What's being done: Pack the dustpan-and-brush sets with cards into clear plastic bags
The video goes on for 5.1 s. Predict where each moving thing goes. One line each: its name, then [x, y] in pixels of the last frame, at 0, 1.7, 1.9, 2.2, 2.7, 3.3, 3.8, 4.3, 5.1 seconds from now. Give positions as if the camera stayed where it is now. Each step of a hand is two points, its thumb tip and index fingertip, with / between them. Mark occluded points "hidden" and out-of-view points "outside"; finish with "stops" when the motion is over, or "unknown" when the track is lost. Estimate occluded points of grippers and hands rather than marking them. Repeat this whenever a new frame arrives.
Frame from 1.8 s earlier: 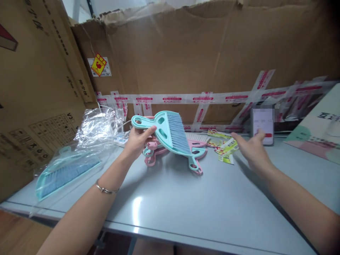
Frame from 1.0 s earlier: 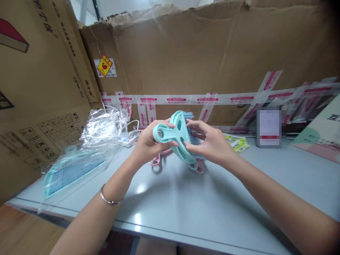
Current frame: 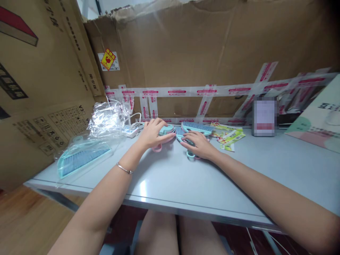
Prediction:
teal dustpan: [166, 130] [159, 133] [159, 133] [165, 131] [157, 125] [174, 160] [184, 134] [175, 138] [186, 149]
teal brush with blue bristles: [190, 136] [194, 135] [194, 135] [194, 135] [194, 135] hidden hidden hidden [212, 121]
left hand: [174, 135]/[167, 129] [145, 133]/[148, 135] unknown
right hand: [183, 142]/[182, 141] [202, 131]/[204, 135] [205, 129]/[207, 131] [204, 128]/[204, 128] [207, 130]/[208, 135] [183, 145]/[181, 140] [200, 126]/[201, 128] [200, 142]/[194, 139] [221, 120]/[219, 121]

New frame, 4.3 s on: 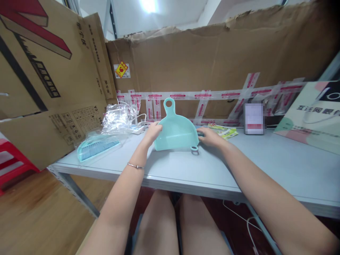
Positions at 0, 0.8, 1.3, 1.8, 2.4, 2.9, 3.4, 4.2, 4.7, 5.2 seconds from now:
teal dustpan: [176, 132] [185, 141] [182, 142] [183, 138] [182, 139] [184, 146] [184, 153] [182, 150] [183, 148] [183, 147]
teal brush with blue bristles: hidden [206, 118] [208, 124] [183, 138] [182, 139] [182, 145] [182, 150] [181, 149] [182, 146] [181, 146]
yellow-green label card: [228, 133] [228, 133] [228, 133] [228, 133] [228, 133] [228, 133] [228, 133] [228, 133] [227, 132] [219, 123]
left hand: [161, 130]/[161, 128] [172, 132]/[177, 132] [173, 133]/[181, 126] [181, 130]/[181, 126] [180, 131]/[180, 129] [180, 133]/[176, 133] [182, 133]/[181, 138] [180, 133]/[181, 136] stops
right hand: [197, 137]/[192, 134] [213, 117]/[212, 118] [215, 109]/[216, 115] [187, 125]/[188, 127] [183, 126]/[189, 121] [182, 131]/[181, 135] [181, 133]/[179, 135] [178, 133]/[179, 138] [214, 135]/[222, 134] [214, 121]/[219, 115]

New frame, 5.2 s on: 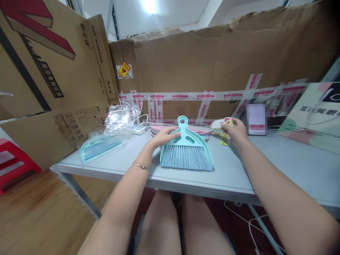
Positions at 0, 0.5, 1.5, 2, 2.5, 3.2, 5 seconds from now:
teal dustpan: [186, 147] [183, 140] [179, 126] [183, 131] [187, 126] [186, 129] [228, 236]
teal brush with blue bristles: [185, 147] [182, 140] [175, 124] [180, 128] [183, 123] [183, 126] [223, 226]
yellow-green label card: [222, 124] [206, 118] [180, 132] [183, 135] [189, 127] [192, 130] [237, 247]
clear plastic bag: [122, 119] [122, 119] [122, 119] [122, 119] [122, 119] [120, 119] [211, 190]
left hand: [182, 134]/[182, 135] [176, 127]/[174, 129] [165, 117]/[164, 119] [183, 134]/[180, 128] [183, 130]/[178, 124] [138, 128]/[135, 126] [160, 202]/[166, 198]
right hand: [217, 122]/[222, 116] [202, 123]/[215, 107] [183, 137]/[179, 134] [185, 136]/[187, 141] [192, 126]/[192, 124] [190, 131]/[190, 126] [231, 248]/[233, 227]

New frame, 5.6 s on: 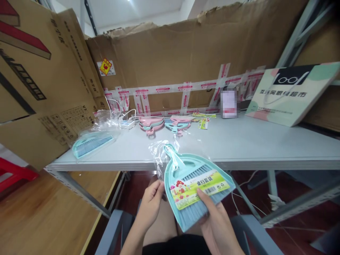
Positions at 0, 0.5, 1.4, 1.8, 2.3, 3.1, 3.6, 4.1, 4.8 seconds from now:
teal dustpan: [194, 186] [178, 131] [172, 135] [175, 135] [174, 139] [178, 142] [176, 141] [174, 140] [178, 144]
teal brush with blue bristles: [191, 179] [176, 128] [172, 132] [174, 133] [173, 136] [177, 140] [176, 140] [174, 137] [177, 142]
yellow-green label card: [199, 188] [182, 133] [174, 136] [177, 138] [176, 142] [176, 146] [175, 147] [173, 139] [178, 144]
clear plastic bag: [183, 166] [175, 118] [171, 129] [174, 129] [172, 136] [177, 142] [175, 142] [174, 143] [180, 147]
left hand: [165, 182]/[169, 192] [167, 134]/[166, 135] [159, 133]/[160, 139] [158, 134]/[157, 142] [170, 155]/[157, 129] [165, 154]/[161, 147] [178, 158]/[179, 150] [202, 168]/[184, 141] [161, 161]/[165, 154]
right hand: [195, 190]/[199, 179] [180, 136]/[182, 130] [188, 127]/[186, 128] [190, 130]/[188, 130] [189, 135]/[188, 134] [192, 154]/[191, 151] [192, 150]/[192, 153] [190, 151]/[189, 155] [200, 172]/[210, 154]

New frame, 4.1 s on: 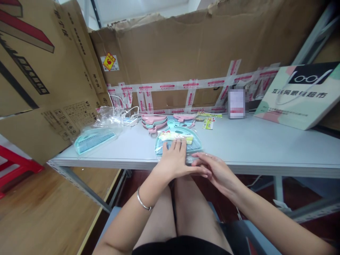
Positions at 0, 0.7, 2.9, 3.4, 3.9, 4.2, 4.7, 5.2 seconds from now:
teal dustpan: [177, 140] [182, 144] hidden [266, 130] stops
teal brush with blue bristles: [177, 137] [180, 141] hidden [264, 129] stops
yellow-green label card: [176, 138] [182, 144] hidden [263, 127] stops
clear plastic bag: [178, 143] [184, 148] hidden [268, 133] stops
pink dustpan: [154, 118] [154, 118] [155, 119] [149, 117] [163, 127] [168, 135] [178, 133] [177, 140]
left hand: [207, 171]/[187, 141] [162, 161]/[167, 154] [154, 124]/[152, 123] [135, 112]/[126, 109] [152, 96]/[156, 97] [163, 106]/[167, 106] [172, 128]/[176, 121] [173, 127]/[177, 122]
right hand: [194, 153]/[193, 156] [204, 174]/[215, 156] unknown

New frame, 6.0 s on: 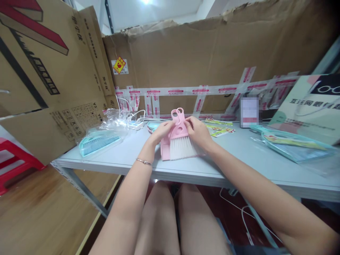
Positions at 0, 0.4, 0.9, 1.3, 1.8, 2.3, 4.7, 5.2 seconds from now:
pink dustpan: [175, 140] [185, 143] [183, 145] [183, 144] [183, 143] [182, 144] [182, 139] [182, 125]
pink brush with white bristles: [181, 138] [183, 141] [182, 142] [180, 142] [180, 141] [179, 142] [179, 136] [180, 122]
yellow-green label card: [222, 131] [222, 131] [222, 131] [219, 131] [223, 122] hidden [181, 142] [183, 126]
left hand: [177, 123]/[179, 126] [183, 128]/[176, 134] [181, 130]/[174, 135] [181, 130]/[172, 134] [179, 129]/[172, 134] [177, 133]/[172, 135] [180, 139]/[179, 129] [173, 119]/[167, 118]
right hand: [186, 123]/[183, 124] [182, 125]/[186, 124] [192, 121]/[192, 127] [214, 131]/[227, 128] [221, 125]/[233, 116] unknown

